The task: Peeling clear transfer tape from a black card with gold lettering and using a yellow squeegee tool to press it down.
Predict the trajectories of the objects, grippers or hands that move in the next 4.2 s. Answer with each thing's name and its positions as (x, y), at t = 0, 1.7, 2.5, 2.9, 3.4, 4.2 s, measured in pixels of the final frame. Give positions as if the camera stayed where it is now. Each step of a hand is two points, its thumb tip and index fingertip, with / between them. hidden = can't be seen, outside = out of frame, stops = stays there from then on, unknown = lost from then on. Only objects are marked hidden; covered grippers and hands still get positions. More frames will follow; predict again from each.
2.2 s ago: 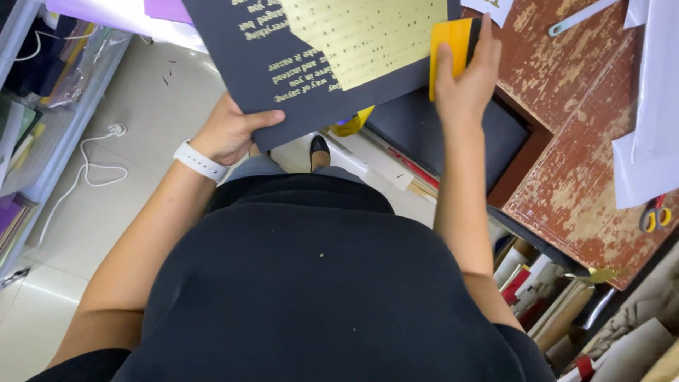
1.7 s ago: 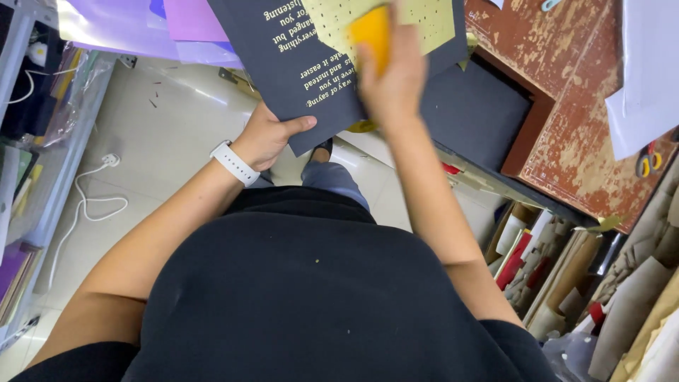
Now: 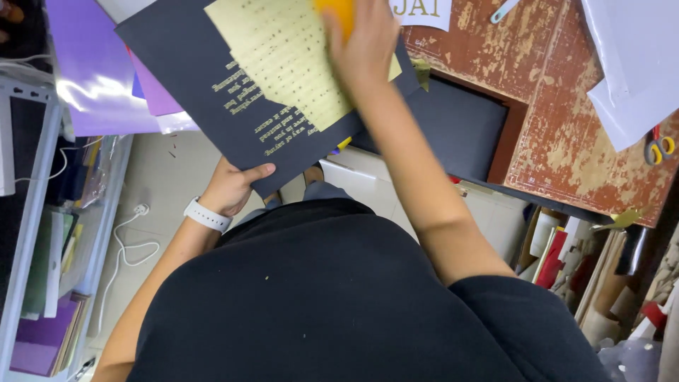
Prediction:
black card with gold lettering: (271, 64) (255, 69) (279, 66) (293, 74) (300, 90) (304, 74)
yellow squeegee: hidden (428, 138) (428, 138) (450, 127) stops
gold transfer sheet: (297, 53) (280, 73) (301, 70) (320, 60) (336, 73) (345, 56)
left hand: (273, 166)/(266, 136) (232, 158)/(211, 130) (244, 146)/(225, 127) (247, 137)/(244, 120) (214, 124)/(234, 106) (260, 121)/(243, 97)

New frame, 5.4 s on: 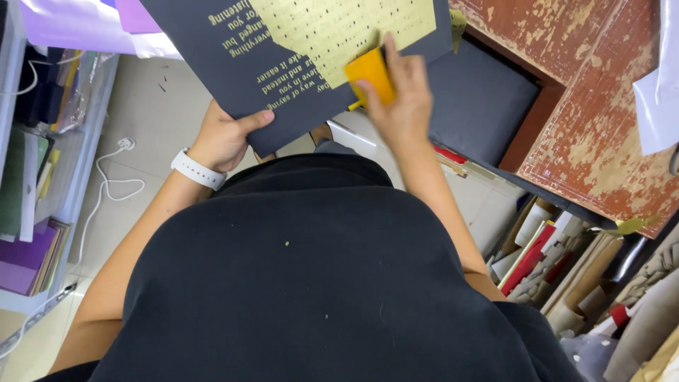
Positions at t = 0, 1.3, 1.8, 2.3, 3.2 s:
black card with gold lettering: (302, 37) (288, 8) outside outside (301, 24)
yellow squeegee: (370, 77) outside outside (461, 90) outside
gold transfer sheet: (345, 27) outside outside outside (326, 13)
left hand: (273, 115)/(263, 79) (274, 116)/(264, 78) (265, 110)/(255, 73) (187, 12)/outside (234, 68)/(196, 46)
right hand: (366, 75)/(398, 37) outside outside (457, 79)/(476, 70) (364, 25)/outside

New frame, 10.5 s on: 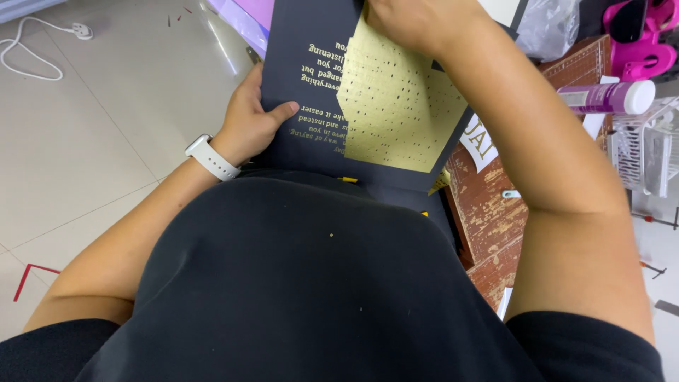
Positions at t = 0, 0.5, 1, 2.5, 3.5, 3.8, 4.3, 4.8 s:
black card with gold lettering: (377, 74) (381, 77) (379, 78) (378, 90) (379, 91) (378, 91) (378, 89) (380, 86)
left hand: (298, 102)/(288, 56) (296, 103)/(289, 63) (296, 102)/(288, 63) (297, 111)/(292, 78) (298, 110)/(291, 80) (298, 111)/(291, 81) (293, 102)/(268, 60) (400, 19)/(361, 25)

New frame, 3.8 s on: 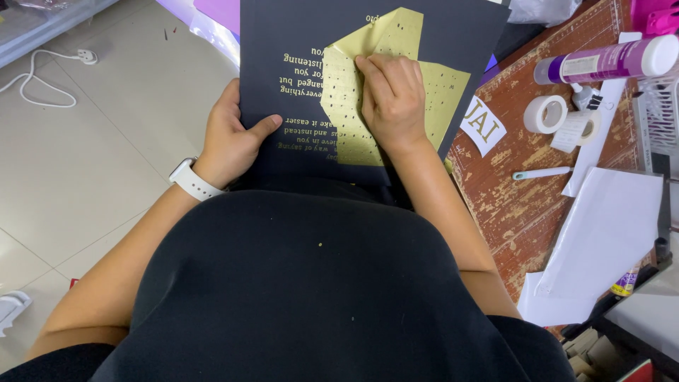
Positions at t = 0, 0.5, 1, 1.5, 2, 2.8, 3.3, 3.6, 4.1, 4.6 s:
left hand: (279, 116)/(268, 86) (271, 108)/(240, 68) (375, 4)/(334, 17) (366, 10)/(325, 24) (366, 9)/(324, 28) (364, 14)/(320, 20) (360, 16)/(318, 29) (361, 15)/(316, 29) (360, 14)/(315, 25) (362, 14)/(316, 21)
right hand: (366, 65)/(362, 59) (362, 64)/(360, 57) (351, 58)/(359, 51) (353, 61)/(356, 54) (357, 61)/(359, 58) (359, 66)/(359, 60) stops

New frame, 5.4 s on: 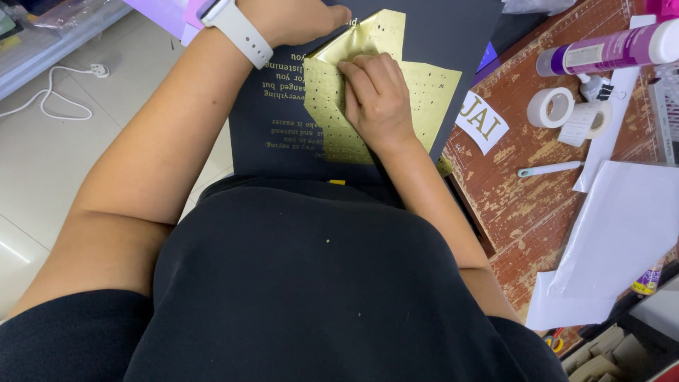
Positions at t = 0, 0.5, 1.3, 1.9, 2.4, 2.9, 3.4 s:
left hand: (348, 8)/(312, 12) (338, 27)/(325, 21) (327, 25)/(343, 23) (347, 26)/(325, 16) unknown

